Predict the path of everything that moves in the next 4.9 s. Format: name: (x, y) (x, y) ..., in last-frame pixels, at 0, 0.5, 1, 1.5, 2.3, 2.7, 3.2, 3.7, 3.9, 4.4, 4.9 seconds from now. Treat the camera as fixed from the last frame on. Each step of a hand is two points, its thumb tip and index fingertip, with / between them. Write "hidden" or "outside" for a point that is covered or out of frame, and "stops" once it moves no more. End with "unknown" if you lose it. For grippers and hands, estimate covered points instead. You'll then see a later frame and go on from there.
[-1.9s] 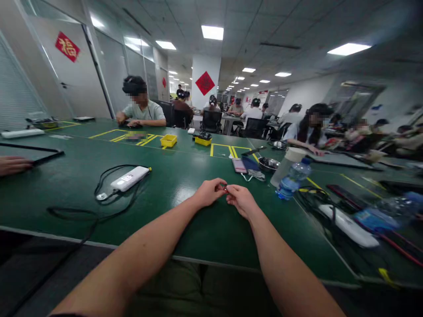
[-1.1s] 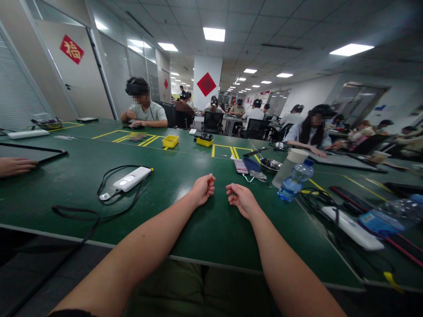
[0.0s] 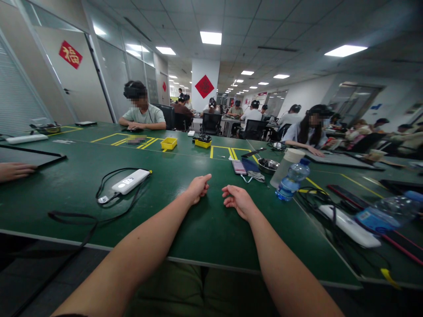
small orange plastic piece: hidden hidden hidden hidden (224, 207) (225, 202) (225, 197) (225, 192) (225, 192) stops
left hand: (212, 178)/(208, 184) (211, 188)/(208, 188) (171, 169)/(168, 172) (226, 199)/(226, 197) (216, 207)/(220, 205) (215, 204)/(218, 200) (217, 192)/(218, 187) (218, 189)/(222, 183) (220, 192)/(221, 188) (220, 190)/(222, 185) (216, 185)/(218, 190)
right hand: (229, 187)/(224, 191) (228, 188)/(225, 191) (228, 187)/(224, 191) (229, 187)/(225, 190) (226, 199)/(225, 198) (219, 212)/(219, 208) (225, 192)/(223, 191) (228, 189)/(228, 186) (226, 191)/(227, 190) (230, 187)/(226, 186) (229, 187)/(224, 192)

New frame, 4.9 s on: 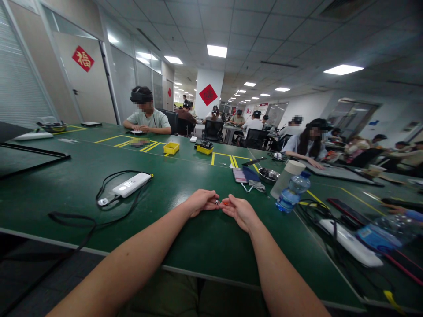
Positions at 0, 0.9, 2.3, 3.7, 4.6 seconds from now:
left hand: (217, 193)/(219, 198) (220, 203)/(221, 200) (220, 202)/(221, 199) (221, 204)/(222, 198) (220, 205)/(222, 199)
right hand: (230, 195)/(225, 200) (226, 207)/(224, 202) (225, 205)/(225, 202) (226, 202)/(226, 201) (228, 200)/(225, 200)

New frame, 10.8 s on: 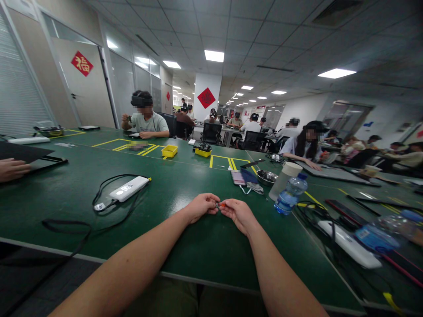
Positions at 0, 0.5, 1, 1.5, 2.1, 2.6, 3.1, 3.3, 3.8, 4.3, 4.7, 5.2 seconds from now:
right hand: (227, 202)/(225, 203) (224, 207)/(224, 204) (226, 203)/(224, 202) (224, 206)/(224, 203) (223, 207)/(223, 204) (232, 195)/(225, 202) (225, 203)/(224, 203) (223, 207)/(223, 204) (224, 204)/(224, 195) (224, 203)/(223, 197) (223, 206)/(223, 203) (229, 201)/(228, 199)

